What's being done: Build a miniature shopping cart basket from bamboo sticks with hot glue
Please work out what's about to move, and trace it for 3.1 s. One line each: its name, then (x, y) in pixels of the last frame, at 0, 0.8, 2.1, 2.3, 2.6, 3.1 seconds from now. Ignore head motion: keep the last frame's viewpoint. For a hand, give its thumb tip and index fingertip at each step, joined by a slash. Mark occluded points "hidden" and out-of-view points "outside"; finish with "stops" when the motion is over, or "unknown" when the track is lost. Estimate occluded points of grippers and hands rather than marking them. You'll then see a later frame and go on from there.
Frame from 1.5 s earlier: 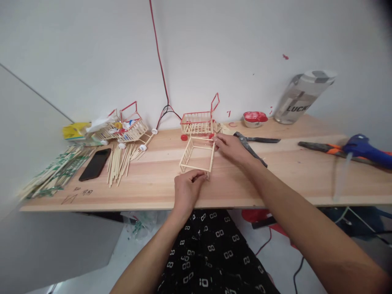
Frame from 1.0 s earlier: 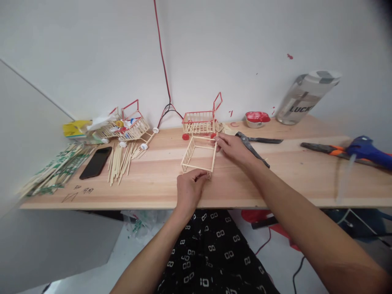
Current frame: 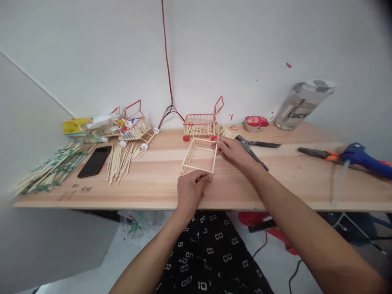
bamboo stick basket frame: (200, 158) (201, 156) (200, 154) (198, 158) (194, 153) (191, 156)
short bamboo stick: hidden (211, 163) (211, 170) (207, 184) (200, 159) (188, 122)
left hand: (209, 176)/(212, 178) (212, 163)/(216, 159) (211, 173)/(214, 173) (209, 187)/(209, 188) (202, 161)/(200, 161) (192, 122)/(189, 123)
right hand: (216, 141)/(216, 148) (215, 140)/(214, 149) (215, 139)/(214, 148) (215, 140)/(215, 149) (210, 142)/(205, 141) (251, 141)/(256, 146)

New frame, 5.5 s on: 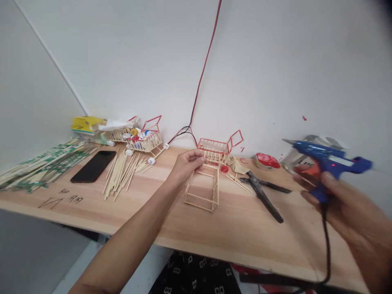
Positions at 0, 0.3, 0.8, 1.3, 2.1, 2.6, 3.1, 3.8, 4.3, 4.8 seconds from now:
blue hot glue gun: (328, 162) (261, 154) (247, 162) stops
right hand: (320, 174)/(306, 173) (255, 166)/(248, 163) (245, 173)/(238, 176) (242, 174)/(237, 179) (242, 174)/(241, 182) stops

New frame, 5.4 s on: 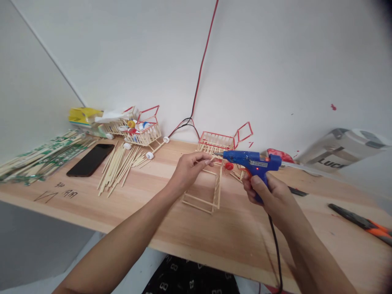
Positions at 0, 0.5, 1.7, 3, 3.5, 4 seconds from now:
short bamboo stick: (212, 160) (211, 157) (211, 156) (203, 148) (206, 154) (209, 154)
blue hot glue gun: (255, 163) (255, 163) (255, 164) (258, 165) (279, 161) (390, 215)
left hand: (211, 161)/(215, 161) (212, 159)/(214, 158) (212, 160)/(211, 158) (207, 152)/(202, 153) (209, 157)/(205, 155) (210, 157)/(206, 154)
right hand: (249, 174)/(249, 183) (251, 174)/(251, 184) (249, 175)/(247, 183) (250, 177)/(245, 182) (269, 174)/(262, 173) (380, 219)/(381, 215)

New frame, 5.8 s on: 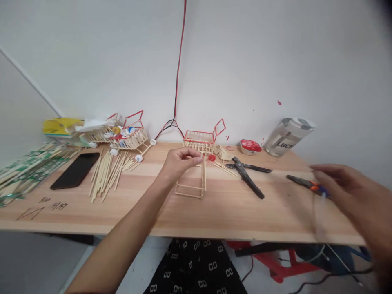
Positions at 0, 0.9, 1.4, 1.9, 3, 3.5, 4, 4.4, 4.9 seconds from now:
bamboo stick basket frame: (191, 176) (191, 176) (193, 176) (202, 179) (195, 180) stops
short bamboo stick: (202, 156) (208, 186) (216, 188) (217, 170) (205, 169) (204, 170) (207, 173) stops
left hand: (205, 160)/(200, 158) (210, 190)/(207, 183) (197, 187)/(197, 188) (201, 170)/(206, 172) (195, 171)/(200, 172) (196, 173)/(199, 176) (199, 171)/(201, 176) (200, 171)/(201, 181) (200, 172)/(201, 177)
right hand: (314, 175)/(311, 171) (209, 190)/(208, 191) (217, 193)/(216, 194) (225, 176)/(224, 178) (211, 173)/(212, 178) (209, 174)/(212, 179) stops

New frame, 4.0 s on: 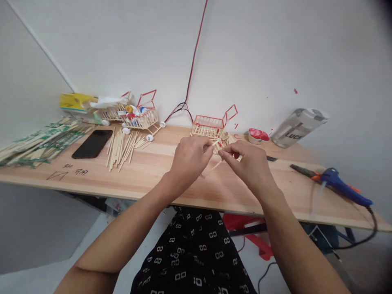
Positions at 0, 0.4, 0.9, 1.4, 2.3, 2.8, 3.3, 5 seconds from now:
short bamboo stick: (217, 150) (219, 152) (217, 152) (218, 153) (220, 157) (219, 157) (220, 159) hidden
left hand: (211, 147)/(212, 153) (212, 147)/(212, 156) (211, 148)/(213, 153) (213, 151)/(215, 156) (215, 155)/(215, 161) (214, 158)/(213, 163) (215, 159)/(214, 165) (206, 142)/(206, 148)
right hand: (222, 152)/(224, 158) (222, 153)/(225, 157) (221, 153)/(223, 158) (222, 156)/(224, 159) (223, 158)/(226, 162) (224, 159)/(228, 163) (225, 161)/(228, 164) (340, 176)/(346, 182)

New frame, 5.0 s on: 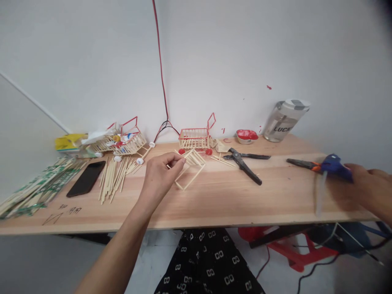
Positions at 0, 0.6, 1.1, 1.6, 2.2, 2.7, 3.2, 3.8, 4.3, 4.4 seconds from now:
blue hot glue gun: (334, 167) (319, 169) (291, 171) (235, 171) (230, 171) (228, 172) (227, 170) (228, 171) (225, 175) (225, 176)

